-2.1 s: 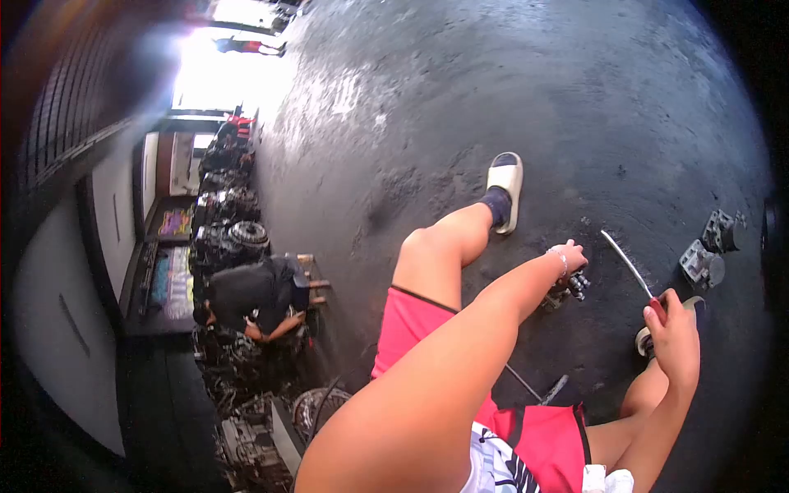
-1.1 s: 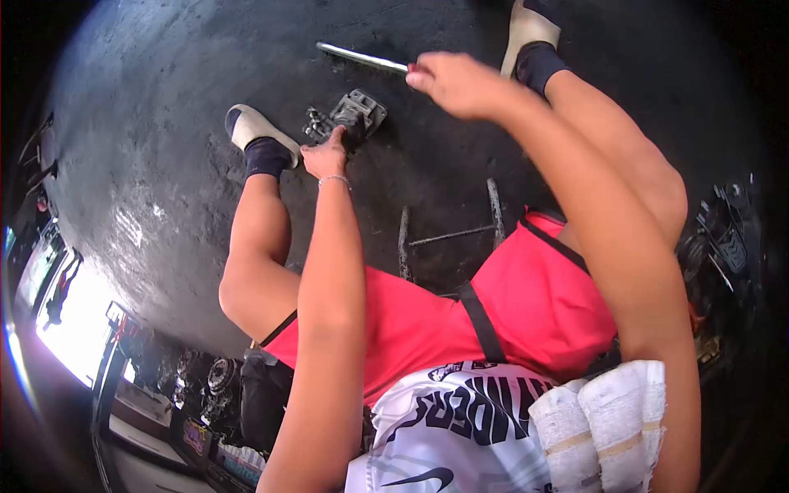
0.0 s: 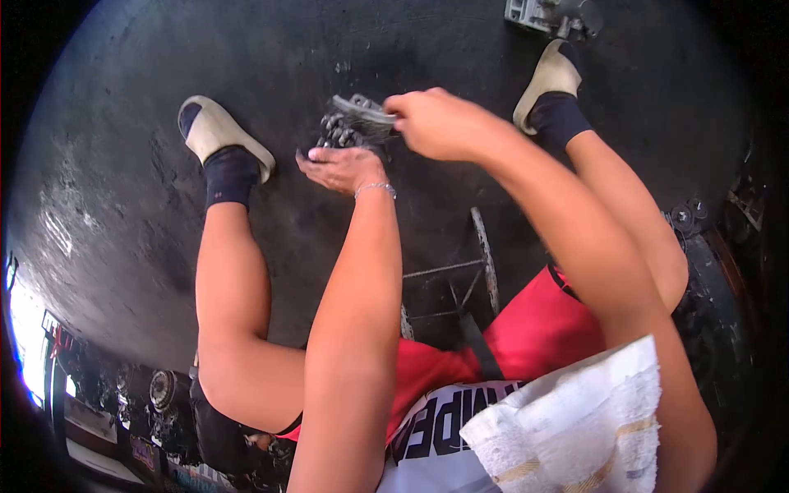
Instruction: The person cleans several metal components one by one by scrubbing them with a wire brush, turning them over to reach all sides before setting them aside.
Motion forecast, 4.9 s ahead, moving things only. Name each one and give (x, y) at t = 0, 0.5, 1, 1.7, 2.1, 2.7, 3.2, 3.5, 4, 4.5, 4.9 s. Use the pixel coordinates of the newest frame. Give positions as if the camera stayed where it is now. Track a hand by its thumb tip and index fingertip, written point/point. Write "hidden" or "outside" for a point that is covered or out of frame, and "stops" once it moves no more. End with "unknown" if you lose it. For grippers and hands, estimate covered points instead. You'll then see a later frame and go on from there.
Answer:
red-handled wire brush: (367, 113) (347, 96) (353, 104) (372, 92) (389, 93) (397, 112) (361, 99) (357, 98) (419, 116) (341, 94) (354, 98)
left hand: (309, 152)/(299, 153) (309, 153)/(300, 152) (312, 151)/(305, 148) (316, 148)/(309, 143) (316, 149)/(312, 143) (316, 149)/(314, 143) (315, 148)/(313, 144) (316, 147)/(313, 143) (318, 146)/(315, 142) (318, 146)/(302, 142) (321, 144)/(306, 139)
right hand: (393, 120)/(385, 115) (377, 112)/(370, 107) (392, 113)/(383, 110) (416, 114)/(402, 102) (425, 113)/(422, 106) (419, 129)/(423, 127) (404, 125)/(409, 121) (411, 124)/(416, 118) (450, 129)/(448, 122) (379, 89)/(369, 86) (404, 104)/(389, 95)

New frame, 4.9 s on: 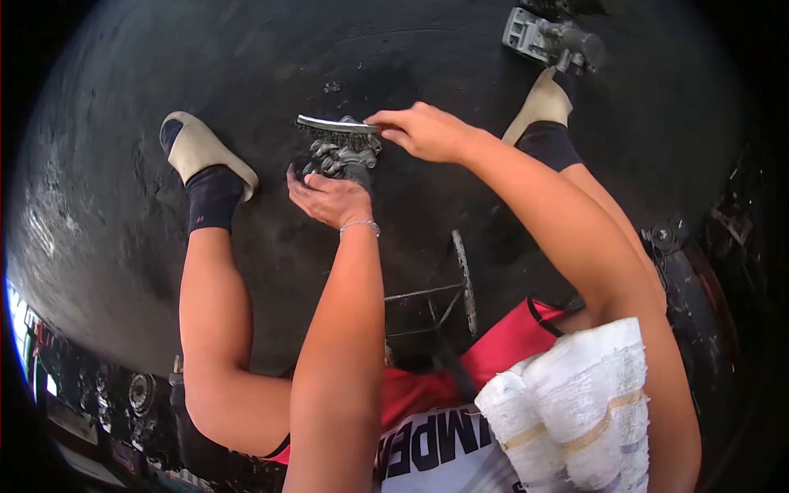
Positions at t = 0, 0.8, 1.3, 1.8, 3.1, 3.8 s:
red-handled wire brush: (343, 127) (319, 139) (380, 139) (436, 125) (318, 146) (308, 156)
grey metal housing with black cylinder: (344, 155) (340, 156) (349, 156) (342, 158) (331, 166) (322, 169)
left hand: (308, 174)/(293, 166) (306, 174)/(289, 166) (316, 165)/(292, 151) (312, 166)/(292, 151) (312, 162)/(283, 150) (297, 173)/(273, 163)
right hand: (394, 136)/(379, 125) (382, 150)/(361, 135) (414, 162)/(402, 144) (472, 171)/(461, 152) (349, 146)/(350, 142) (349, 167)/(349, 155)

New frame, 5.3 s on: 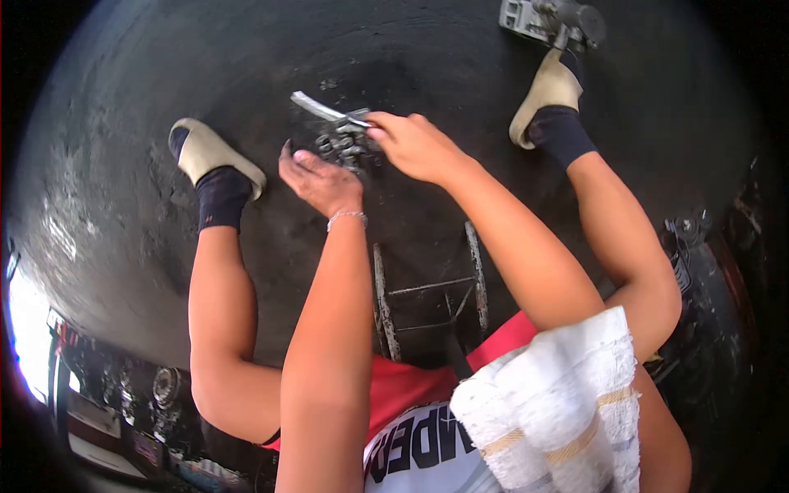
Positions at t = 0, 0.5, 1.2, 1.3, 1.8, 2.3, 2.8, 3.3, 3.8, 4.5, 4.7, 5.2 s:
red-handled wire brush: (335, 115) (339, 124) (345, 123) (352, 119) (377, 128) (427, 141) (416, 117) (345, 108) (306, 100) (282, 91) (305, 100) (265, 97)
grey metal housing with black cylinder: (344, 144) (345, 148) (336, 149) (338, 148) (352, 144) (362, 147) (293, 150) (281, 137) (270, 135) stops
left hand: (298, 150)/(290, 144) (303, 149)/(289, 140) (299, 155)/(269, 153) (302, 152)/(269, 152) (308, 147)/(285, 143) (362, 155)/(309, 118) (256, 183)/(264, 173) (221, 149)/(206, 155) (232, 147)/(213, 131) (251, 131)/(239, 111) stops
right hand: (380, 131)/(378, 124) (367, 113)/(361, 121) (381, 104)/(384, 118) (378, 106)/(379, 117) (416, 145)/(411, 139) (429, 178)/(433, 170) (424, 158)/(428, 148) (375, 140)/(372, 128) (331, 104)/(322, 97) (329, 109)/(317, 97) (342, 111)/(323, 99) (313, 98)/(297, 93)

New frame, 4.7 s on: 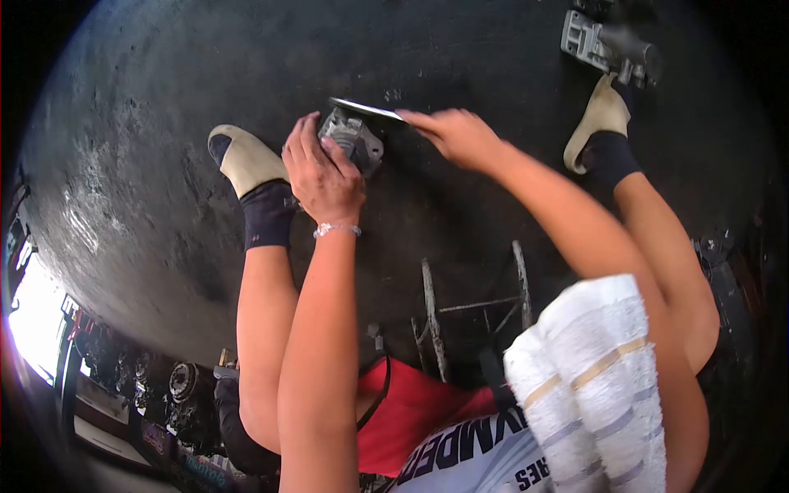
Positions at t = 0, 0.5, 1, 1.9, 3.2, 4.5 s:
red-handled wire brush: (372, 111) (327, 103) (387, 118) (397, 132) (378, 145) (403, 187)
grey metal housing with black cylinder: (349, 143) (349, 145) (353, 143) (366, 144) (361, 151) hidden
right hand: (412, 127)/(392, 112) (382, 110)/(363, 102) (416, 154)/(407, 132) (415, 172)/(413, 148) (396, 217)/(401, 181) (401, 236)/(406, 240)

